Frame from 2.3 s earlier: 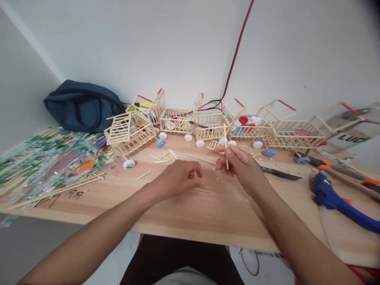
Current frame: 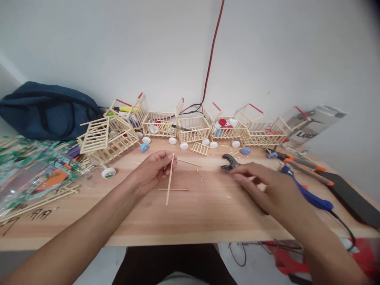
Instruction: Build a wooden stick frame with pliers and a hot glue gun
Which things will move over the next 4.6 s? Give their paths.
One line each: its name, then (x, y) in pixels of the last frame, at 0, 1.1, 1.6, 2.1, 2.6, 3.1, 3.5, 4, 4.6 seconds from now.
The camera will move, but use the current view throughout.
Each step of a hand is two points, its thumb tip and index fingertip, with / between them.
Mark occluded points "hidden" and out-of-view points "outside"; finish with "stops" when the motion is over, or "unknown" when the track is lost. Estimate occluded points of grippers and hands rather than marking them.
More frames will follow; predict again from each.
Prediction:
blue hot glue gun: (297, 184) (329, 157) (204, 147) (209, 153) (209, 155) (206, 155) (206, 155) stops
long wooden stick: (170, 180) hidden hidden (160, 160) (162, 165) (164, 164) (158, 162) (155, 167) (156, 165)
short wooden stick: hidden hidden hidden (167, 176) (167, 176) (166, 168) (166, 162) (164, 160) (163, 158)
left hand: (178, 155)/(175, 161) (177, 169)/(178, 170) (171, 174)/(174, 172) (169, 153)/(173, 159) (169, 170)/(169, 171) (163, 169)/(166, 171) (169, 161)/(171, 163) (172, 158)/(171, 158) (173, 158)/(172, 156)
right hand: (238, 176)/(234, 176) (286, 155)/(281, 162) (200, 154)/(194, 155) (204, 159)/(199, 164) (207, 159)/(200, 168) (204, 162)/(197, 170) (204, 162)/(197, 169) stops

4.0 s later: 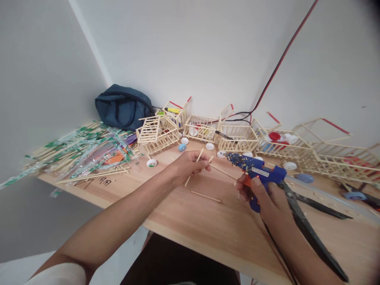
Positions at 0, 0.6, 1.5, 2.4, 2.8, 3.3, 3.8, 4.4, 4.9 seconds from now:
long wooden stick: (194, 168) (195, 165) (198, 165) (200, 164) (201, 166) (202, 167) (202, 168) stops
short wooden stick: (208, 163) (210, 162) (201, 187) stops
left hand: (214, 163)/(211, 162) (215, 163)/(212, 161) (208, 166)/(209, 171) (209, 159)/(211, 164) (213, 158)/(215, 165) (215, 160)/(217, 165) stops
right hand: (251, 178)/(240, 183) (251, 180)/(240, 184) (248, 182)/(239, 191) (249, 181)/(239, 189) (248, 181)/(239, 190) (248, 180)/(239, 190) (247, 181)/(238, 189) (244, 181)/(240, 193) (244, 181)/(244, 198)

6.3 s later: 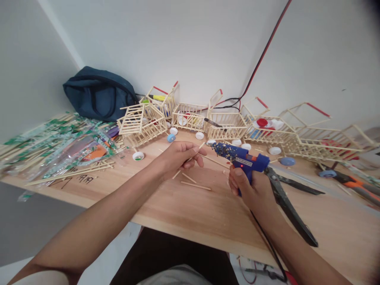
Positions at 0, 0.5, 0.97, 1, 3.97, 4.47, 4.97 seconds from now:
blue hot glue gun: (243, 158) (243, 159) (244, 159) (244, 159) hidden (360, 228) (360, 228)
long wooden stick: (188, 161) (188, 160) (188, 160) (188, 160) (184, 151) (182, 150) (179, 145)
left hand: (202, 149)/(206, 155) (202, 149)/(206, 155) (203, 149)/(206, 155) (203, 149)/(206, 155) (198, 139)/(196, 146) (193, 137)/(194, 143) (190, 133)/(192, 138)

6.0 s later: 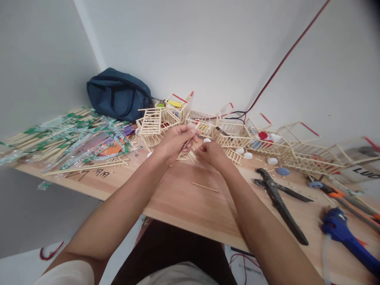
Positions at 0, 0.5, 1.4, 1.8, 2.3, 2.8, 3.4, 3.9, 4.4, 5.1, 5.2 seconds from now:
long wooden stick: (188, 140) (187, 141) (204, 154) (205, 157) stops
short wooden stick: hidden hidden (235, 150) (227, 149) stops
left hand: (198, 131)/(200, 134) (197, 131)/(199, 134) (218, 147)/(214, 153) (220, 149)/(216, 154) (221, 150)/(216, 157) (221, 151)/(216, 156) (221, 151)/(215, 157) stops
right hand: (199, 153)/(202, 158) (197, 153)/(200, 157) (232, 150)/(231, 156) (229, 152)/(228, 156) (229, 152)/(229, 158) (230, 152)/(230, 159) (230, 153)/(230, 160) stops

